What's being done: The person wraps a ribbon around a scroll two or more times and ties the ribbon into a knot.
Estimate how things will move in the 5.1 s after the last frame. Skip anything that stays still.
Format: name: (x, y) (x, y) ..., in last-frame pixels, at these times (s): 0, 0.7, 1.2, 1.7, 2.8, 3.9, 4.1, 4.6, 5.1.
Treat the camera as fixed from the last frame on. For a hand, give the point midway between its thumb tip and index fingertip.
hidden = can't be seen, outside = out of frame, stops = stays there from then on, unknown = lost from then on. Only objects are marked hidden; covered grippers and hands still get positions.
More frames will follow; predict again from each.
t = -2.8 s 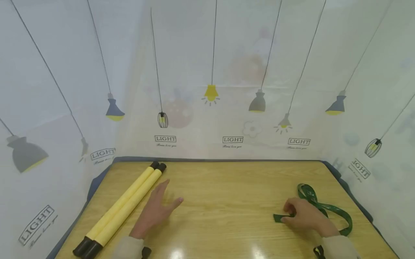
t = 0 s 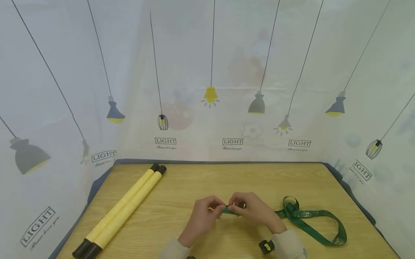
green ribbon: (300, 215) (301, 217) (304, 216) (262, 206) (265, 202) (257, 208) (255, 208) stops
left hand: (225, 202) (214, 198) (205, 195) (192, 191) (168, 193) (161, 198) (156, 190) (146, 187) (142, 191)
right hand: (228, 204) (240, 203) (249, 200) (259, 198) (279, 199) (277, 205) stops

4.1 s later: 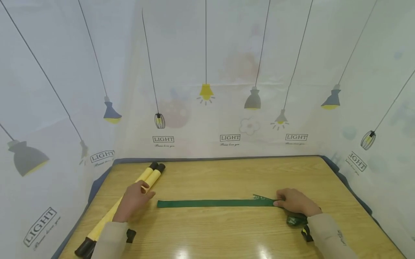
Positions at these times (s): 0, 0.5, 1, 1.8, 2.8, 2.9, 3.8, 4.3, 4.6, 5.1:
yellow scroll with black ends: (125, 206) (127, 206) (128, 205) (135, 205) (184, 206) (190, 205) (223, 206) stops
left hand: (155, 188) (145, 185) (141, 189) (148, 187) (190, 185) (195, 184) (224, 183) (226, 184) (224, 185) (211, 183)

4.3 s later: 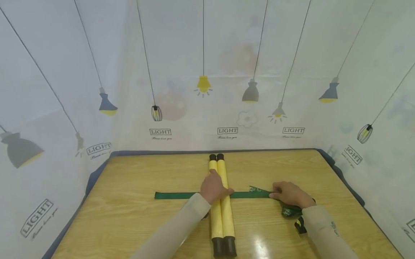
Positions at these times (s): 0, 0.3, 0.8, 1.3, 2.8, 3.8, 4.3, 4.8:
green ribbon: (246, 195) (246, 195) (247, 195) (247, 195) (243, 196) (235, 195) stops
left hand: (223, 177) (221, 178) (208, 176) (191, 187) (167, 191) (132, 183) (109, 184) (90, 190)
right hand: (270, 193) (270, 193) (270, 193) (270, 193) (281, 193) (305, 182) (331, 171) unknown

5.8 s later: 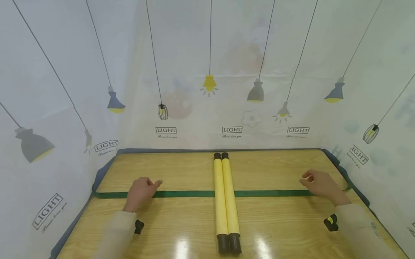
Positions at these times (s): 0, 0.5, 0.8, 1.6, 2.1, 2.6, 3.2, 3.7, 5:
green ribbon: (237, 194) (237, 194) (236, 194) (237, 194) (237, 192) (237, 192) (237, 191) (228, 174) (229, 177)
left hand: (161, 184) (187, 192) (191, 194) (189, 185) (198, 170) (207, 165) (222, 173) (228, 177) (223, 171)
right hand: (297, 176) (275, 189) (270, 192) (267, 187) (260, 168) (249, 164) (234, 168) (226, 173) (247, 166)

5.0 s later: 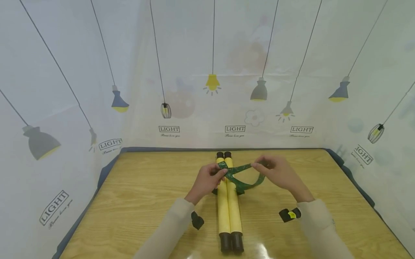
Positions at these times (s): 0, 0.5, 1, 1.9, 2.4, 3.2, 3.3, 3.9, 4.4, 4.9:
green ribbon: (232, 176) (233, 179) (231, 179) (229, 179) (229, 177) (227, 174) (225, 176) (227, 184) (227, 187) (227, 188)
left hand: (225, 170) (225, 168) (225, 169) (225, 172) (222, 166) (191, 158) (186, 158) (175, 168) (172, 176) (169, 180)
right hand: (250, 165) (225, 214) (234, 176) (233, 176) (240, 178) (259, 168) (263, 166) (283, 170) (287, 179) (289, 183)

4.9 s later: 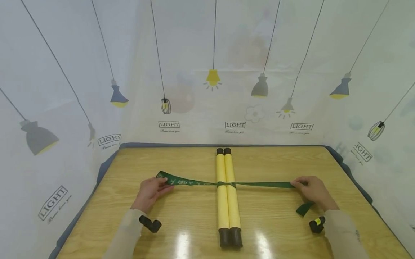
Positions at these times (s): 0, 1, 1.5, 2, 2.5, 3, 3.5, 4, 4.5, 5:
left hand: (169, 177) (128, 177) (180, 178) (208, 186) (211, 190) (213, 177) (215, 177) (217, 176) stops
right hand: (289, 180) (323, 179) (312, 180) (302, 184) (300, 186) (299, 181) (287, 170) (270, 165) (258, 162) (242, 158)

